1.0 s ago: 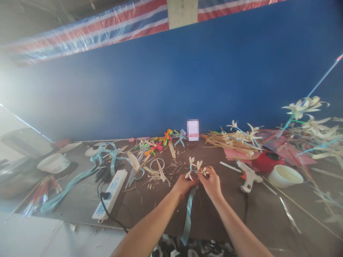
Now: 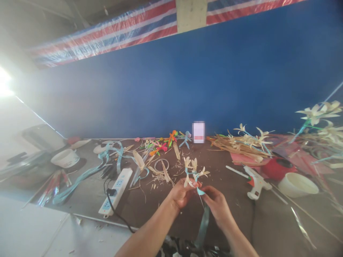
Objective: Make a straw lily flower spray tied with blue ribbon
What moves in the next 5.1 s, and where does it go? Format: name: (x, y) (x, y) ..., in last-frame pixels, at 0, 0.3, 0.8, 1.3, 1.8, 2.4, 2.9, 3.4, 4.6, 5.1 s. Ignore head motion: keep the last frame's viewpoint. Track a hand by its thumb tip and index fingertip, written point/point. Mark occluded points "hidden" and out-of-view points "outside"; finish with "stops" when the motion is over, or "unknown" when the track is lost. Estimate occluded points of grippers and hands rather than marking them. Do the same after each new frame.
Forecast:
light blue ribbon strip: (205, 216) (217, 214) (219, 215) (222, 207) (225, 232) (218, 224) (217, 225) (218, 227) (220, 223) (221, 224)
left hand: (197, 185)/(196, 185) (197, 184)/(196, 184) (198, 187)/(195, 186) (193, 184)/(191, 184) (197, 186)/(196, 186) (199, 189)/(198, 189) (198, 189)/(198, 191) (199, 190)/(201, 190) (199, 191)/(199, 188) (198, 191)/(199, 188)
right hand: (201, 193)/(201, 194) (214, 189)/(212, 186) (216, 188)/(215, 187) (221, 195)/(216, 185) (201, 191)/(199, 189) (199, 192)/(198, 196) (199, 194)/(199, 197) (201, 193)/(200, 195) (203, 190)/(204, 195) (203, 190)/(203, 194)

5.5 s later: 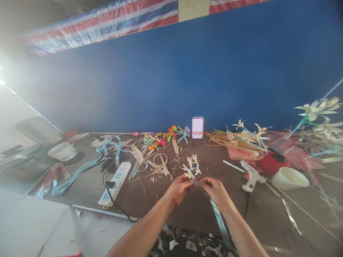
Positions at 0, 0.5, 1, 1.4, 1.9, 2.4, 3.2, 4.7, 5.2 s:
straw lily flower spray: (192, 170) (191, 169) (195, 169) (196, 168) (191, 168) (190, 169) (197, 168) (190, 163) (188, 162)
light blue ribbon strip: (217, 214) (217, 215) (216, 212) (215, 212) (205, 185) (202, 184) (211, 212) (215, 182) (214, 191)
left hand: (195, 182)/(195, 180) (196, 181)/(196, 179) (198, 184)/(198, 179) (198, 183)/(198, 179) (197, 178)/(196, 178) (197, 176)/(197, 176) (196, 176)/(196, 176) (191, 173)/(189, 172) (190, 172)/(185, 172)
right hand: (200, 182)/(199, 185) (198, 183)/(197, 185) (199, 181)/(198, 184) (200, 180)/(199, 185) (199, 183)/(199, 185) (198, 181)/(198, 184) (198, 177)/(200, 181) (229, 183)/(227, 187) (246, 183)/(251, 190)

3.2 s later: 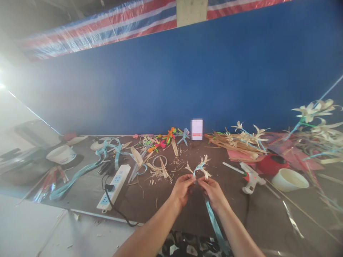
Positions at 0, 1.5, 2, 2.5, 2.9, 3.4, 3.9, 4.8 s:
straw lily flower spray: (197, 170) (190, 165) (187, 164) (187, 164) (184, 162) (181, 161) stops
light blue ribbon strip: (211, 216) (215, 184) (214, 194) (214, 193) (204, 185) (200, 184) (200, 188) (201, 192)
white hot glue gun: (251, 177) (251, 177) (252, 175) (252, 180) (218, 186) (215, 186) stops
left hand: (196, 179)/(195, 179) (191, 176)/(188, 174) (189, 175)/(185, 174) (191, 174)/(186, 173) (190, 172)/(185, 172) (187, 172)/(184, 171) stops
right hand: (198, 180)/(200, 184) (229, 185)/(228, 189) (246, 185)/(251, 192) (252, 193)/(248, 193) (215, 201)/(215, 196) unknown

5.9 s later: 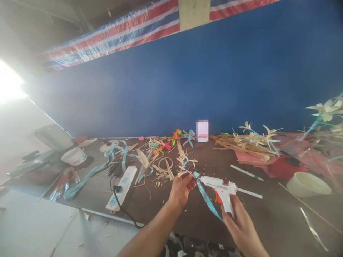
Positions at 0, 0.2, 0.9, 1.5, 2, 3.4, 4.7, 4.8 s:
straw lily flower spray: (185, 163) (186, 163) (186, 162) (189, 163) (190, 167) (188, 171) (194, 168) (194, 168)
light blue ribbon strip: (207, 199) (208, 199) (201, 201) (201, 203) (203, 209) (208, 226) (215, 189) (215, 189)
white hot glue gun: (223, 190) (226, 190) (253, 186) (259, 184) stops
left hand: (191, 176)/(189, 175) (191, 176)/(190, 175) (192, 174)/(190, 173) (195, 175)/(193, 174) (196, 179)/(195, 177) (197, 184)/(194, 179) (200, 183)/(199, 181) (200, 183)/(199, 181)
right hand: (225, 211)/(223, 195) (225, 210)/(224, 195) (246, 199)/(247, 196) (253, 194)/(255, 195) (206, 191)/(202, 188) (199, 188)/(200, 190) (202, 192)/(201, 189) (202, 193)/(200, 189)

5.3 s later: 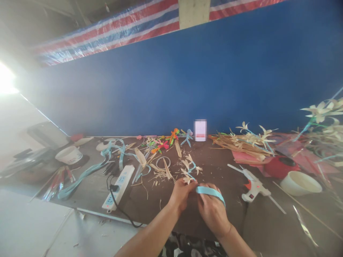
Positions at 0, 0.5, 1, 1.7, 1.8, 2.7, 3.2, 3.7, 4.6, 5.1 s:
straw lily flower spray: (191, 169) (189, 168) (183, 160) (189, 164) (190, 164) (192, 171) (197, 170) (194, 170) (200, 169) (197, 164)
light blue ribbon strip: (212, 192) (209, 193) (185, 208) (186, 220) (186, 221) (187, 221) (189, 226) (188, 225) (188, 226) (190, 215)
left hand: (197, 183)/(195, 183) (196, 183)/(195, 182) (191, 171)/(189, 170) (199, 178)/(198, 174) (198, 178)/(198, 174) (200, 182)/(199, 182) (201, 182)/(203, 181) (198, 180)/(199, 181) (201, 181)/(200, 182) (203, 176)/(202, 175)
right hand: (200, 194)/(196, 189) (200, 198)/(192, 188) (199, 222)/(201, 230) (203, 180)/(202, 182) (202, 180)/(201, 183) (203, 184)/(203, 187) (202, 185)/(202, 187) (199, 185)/(197, 187) (204, 173)/(203, 176) (203, 168)/(202, 170)

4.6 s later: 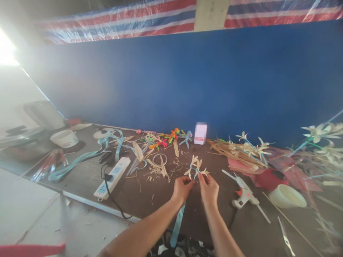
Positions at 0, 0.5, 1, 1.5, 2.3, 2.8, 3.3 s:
straw lily flower spray: (196, 170) (194, 165) (195, 166) (192, 163) (189, 161) stops
light blue ribbon strip: (178, 223) (181, 212) (181, 212) (183, 207) (184, 201) stops
left hand: (195, 182)/(194, 183) (198, 177)/(197, 177) (197, 178)/(196, 178) (195, 174)/(193, 173) (192, 171)/(191, 170) (191, 169)/(191, 166) (190, 169)/(192, 166)
right hand: (200, 174)/(198, 177) (199, 169)/(198, 171) (199, 171)/(198, 173) (198, 171)/(198, 170) (194, 172)/(193, 173) (192, 172)/(193, 170) (195, 171)/(192, 169)

